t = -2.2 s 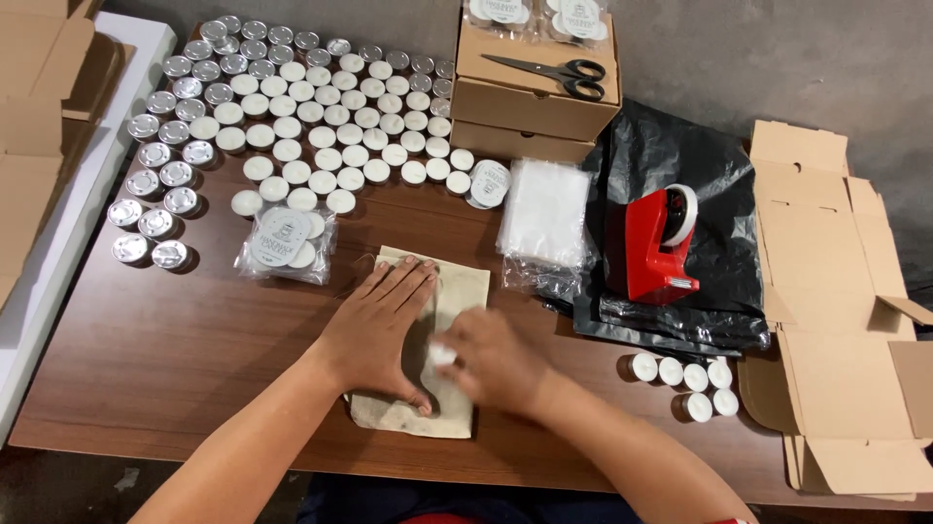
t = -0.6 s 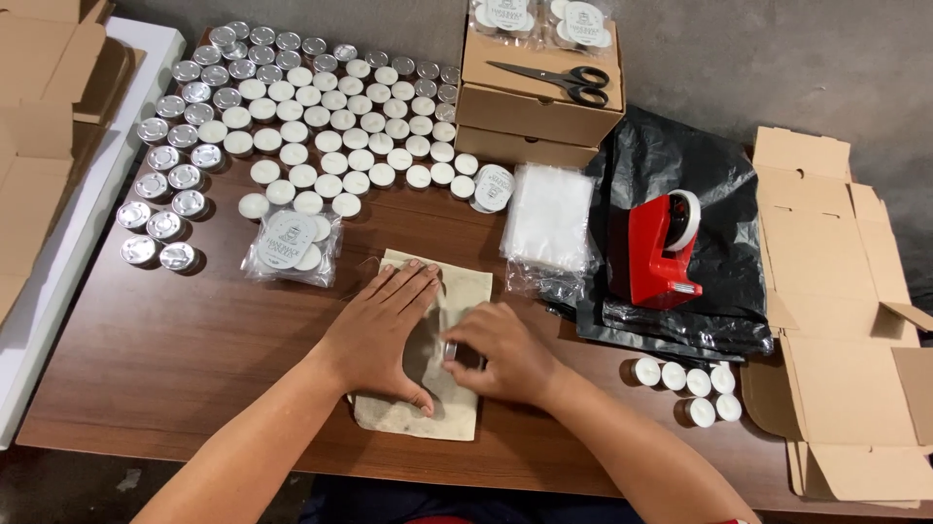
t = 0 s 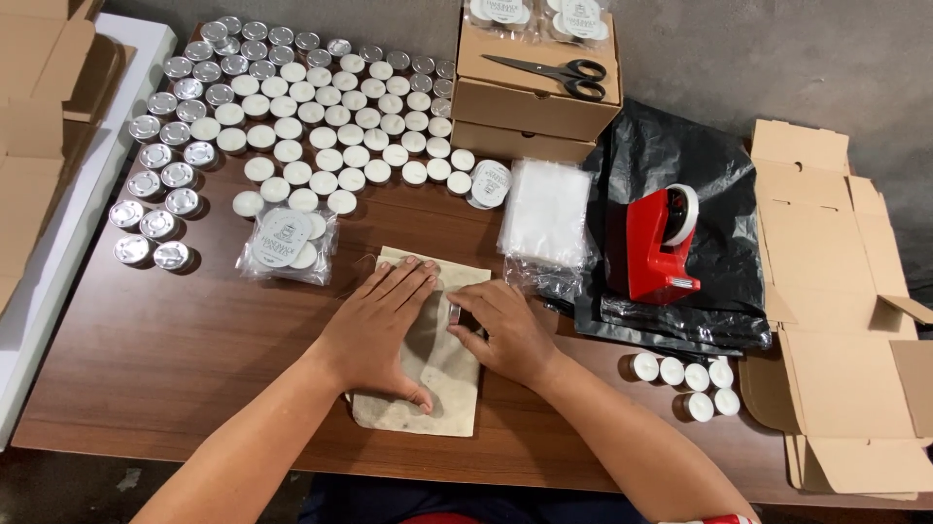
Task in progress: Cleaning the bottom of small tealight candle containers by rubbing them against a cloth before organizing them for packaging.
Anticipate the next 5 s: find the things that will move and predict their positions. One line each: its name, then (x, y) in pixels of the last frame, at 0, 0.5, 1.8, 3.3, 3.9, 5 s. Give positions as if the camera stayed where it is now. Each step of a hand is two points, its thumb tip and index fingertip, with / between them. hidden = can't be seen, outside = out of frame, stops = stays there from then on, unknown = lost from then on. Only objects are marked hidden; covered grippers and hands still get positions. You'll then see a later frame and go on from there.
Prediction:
white tealight candle in metal cup: (455, 313) (452, 313) (445, 319) (504, 327) (648, 411) (678, 401)
right hand: (449, 326)/(446, 301) (445, 322)/(444, 293) (440, 331)/(439, 307) (526, 317)/(484, 312) (643, 421)/(646, 398) (673, 420)/(703, 392)

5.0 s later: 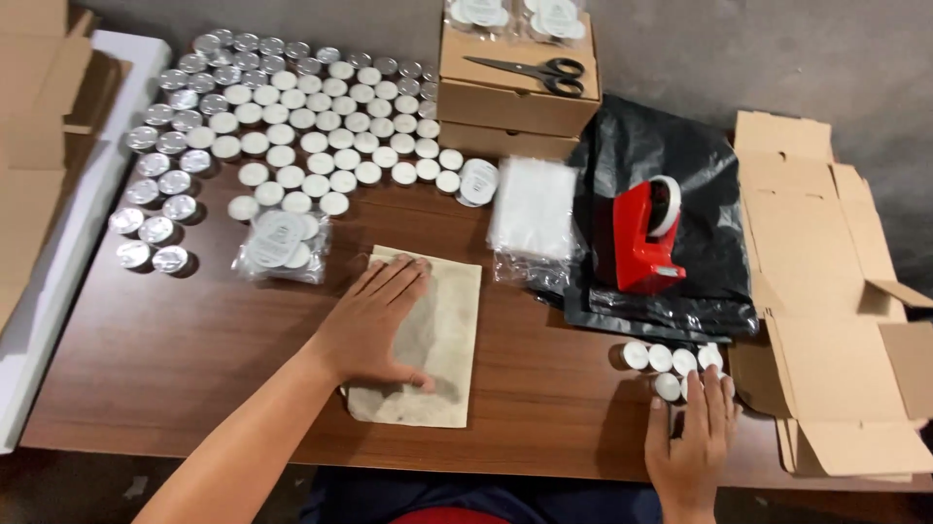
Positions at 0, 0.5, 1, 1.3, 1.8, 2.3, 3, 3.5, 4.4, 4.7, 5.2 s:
white tealight candle in metal cup: (334, 204) (338, 202) (394, 268) (432, 313) (433, 310) (417, 329) (429, 333) (424, 356) (449, 296) (446, 300) (425, 344)
folded beige cloth: (417, 338) (417, 338) (417, 338) (417, 338) (417, 338) (417, 338) (417, 338) (417, 338) (426, 316) stops
left hand: (434, 392)/(428, 272) (408, 245)/(365, 205) (397, 241)/(415, 219) (443, 361)/(454, 288) (412, 395)/(410, 271) (405, 399)/(405, 269) (402, 400)/(404, 269) (402, 403)/(401, 268) (430, 395)/(416, 270) (431, 396)/(417, 271) (424, 394)/(417, 272)
right hand: (661, 403)/(690, 374) (650, 398)/(680, 376) (650, 398)/(681, 376) (572, 388)/(590, 353) (430, 326)/(429, 298) (415, 351)/(418, 320) (427, 350)/(430, 324) (417, 378)/(413, 349) (440, 309)/(449, 286) (441, 314)/(447, 291) (417, 360)/(418, 332)

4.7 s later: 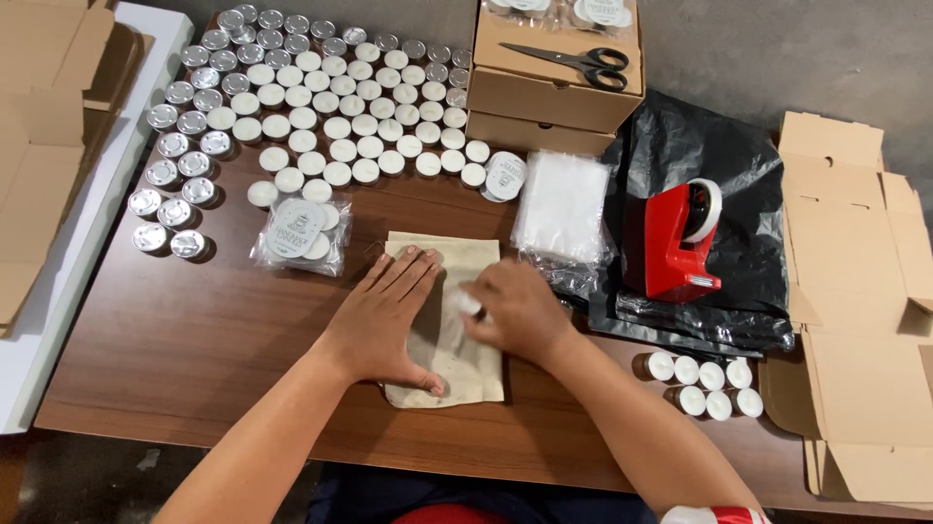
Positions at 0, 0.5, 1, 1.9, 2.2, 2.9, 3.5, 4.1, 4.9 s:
white tealight candle in metal cup: (466, 303) (443, 347) (457, 312) (459, 299) (471, 331) (390, 361) (410, 331) (436, 269) (395, 355)
folded beige cloth: (445, 319) (445, 319) (445, 319) (445, 319) (438, 346) stops
left hand: (447, 401)/(437, 270) (440, 397)/(437, 271) (443, 403)/(438, 272) (443, 389)/(435, 325) (482, 483)/(449, 400) (430, 446)/(447, 409) (425, 443)/(449, 409) (423, 439)/(450, 409) (431, 443)/(446, 409)
right hand: (460, 316)/(467, 292) (434, 362)/(436, 333) (451, 332)/(456, 301) (452, 309)/(456, 284) (465, 345)/(472, 321) (386, 380)/(378, 353) (395, 359)/(405, 325) (426, 285)/(428, 258) (387, 376)/(384, 349)

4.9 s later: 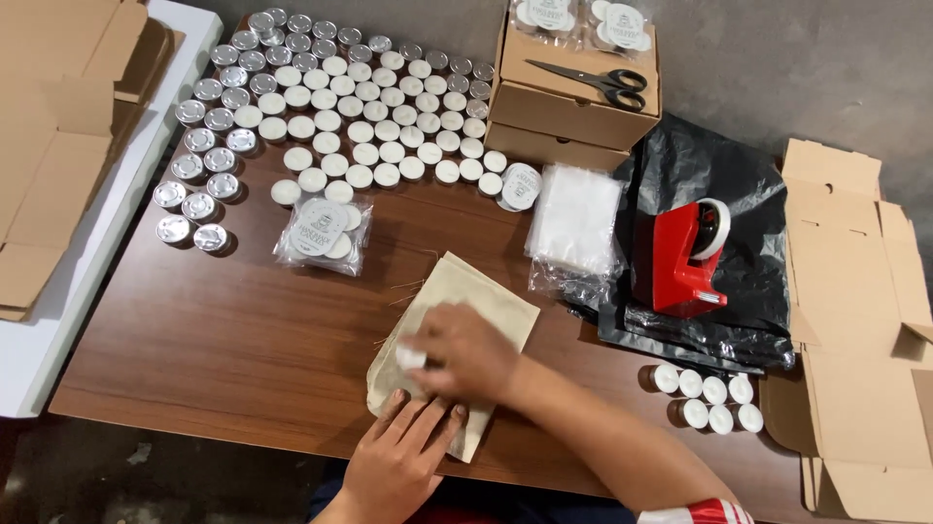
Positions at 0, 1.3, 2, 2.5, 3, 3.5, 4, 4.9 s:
white tealight candle in metal cup: (411, 355) (432, 315) (429, 335) (447, 295) (429, 337) (447, 295) (471, 252) (465, 281)
right hand: (404, 375)/(400, 349) (427, 328)/(421, 300) (422, 351)/(420, 324) (444, 303)/(441, 285) (425, 348)/(423, 328) (440, 307)/(437, 285) (467, 261)/(464, 241) (462, 296)/(455, 281)

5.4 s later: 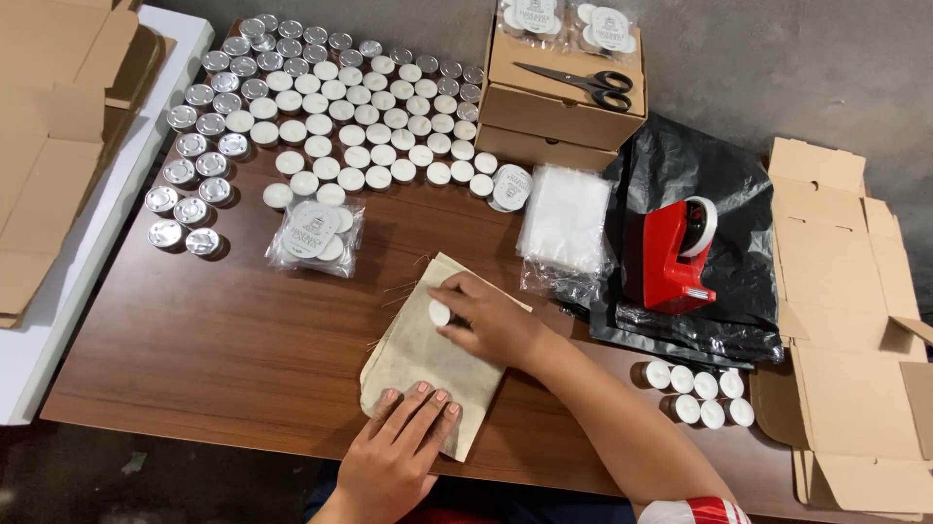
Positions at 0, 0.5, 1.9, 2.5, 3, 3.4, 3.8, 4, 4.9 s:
white tealight candle in metal cup: (440, 311) (422, 345) (411, 335) (434, 286) (437, 306) (455, 308) (437, 348) (457, 302) (442, 336)
left hand: (426, 442)/(455, 408) (427, 445)/(455, 408) (426, 443)/(455, 409) (431, 439)/(456, 410) (432, 438)/(455, 409) (429, 445)/(458, 407) (450, 470)/(457, 407) (435, 452)/(457, 409) (435, 444)/(459, 409)
right hand: (440, 332)/(423, 288) (419, 361)/(411, 329) (408, 353)/(391, 316) (428, 300)/(425, 268) (434, 323)/(422, 288) (452, 322)/(445, 290) (436, 352)/(428, 323) (451, 313)/(445, 289) (441, 347)/(427, 317)

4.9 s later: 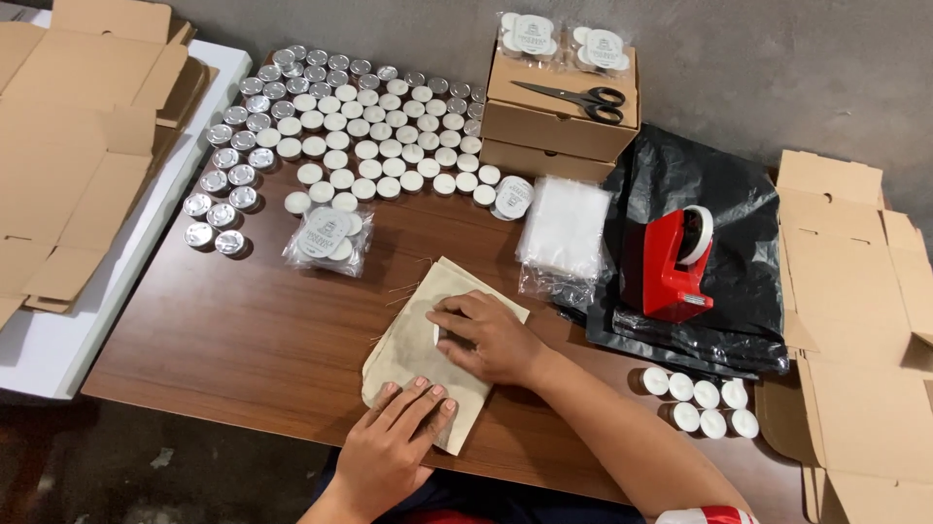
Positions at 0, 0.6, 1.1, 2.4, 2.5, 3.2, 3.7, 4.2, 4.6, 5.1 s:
white tealight candle in metal cup: (439, 335) (446, 320) (451, 319) (449, 306) (444, 327) (444, 332) (453, 309) (442, 352) (457, 303) (448, 358)
right hand: (438, 345)/(425, 316) (442, 334)/(436, 305) (449, 332)/(444, 288) (440, 325)/(440, 296) (435, 343)/(434, 316) (444, 346)/(434, 323) (451, 323)/(446, 289) (440, 368)/(430, 344) (451, 321)/(451, 292) (445, 386)/(441, 348)

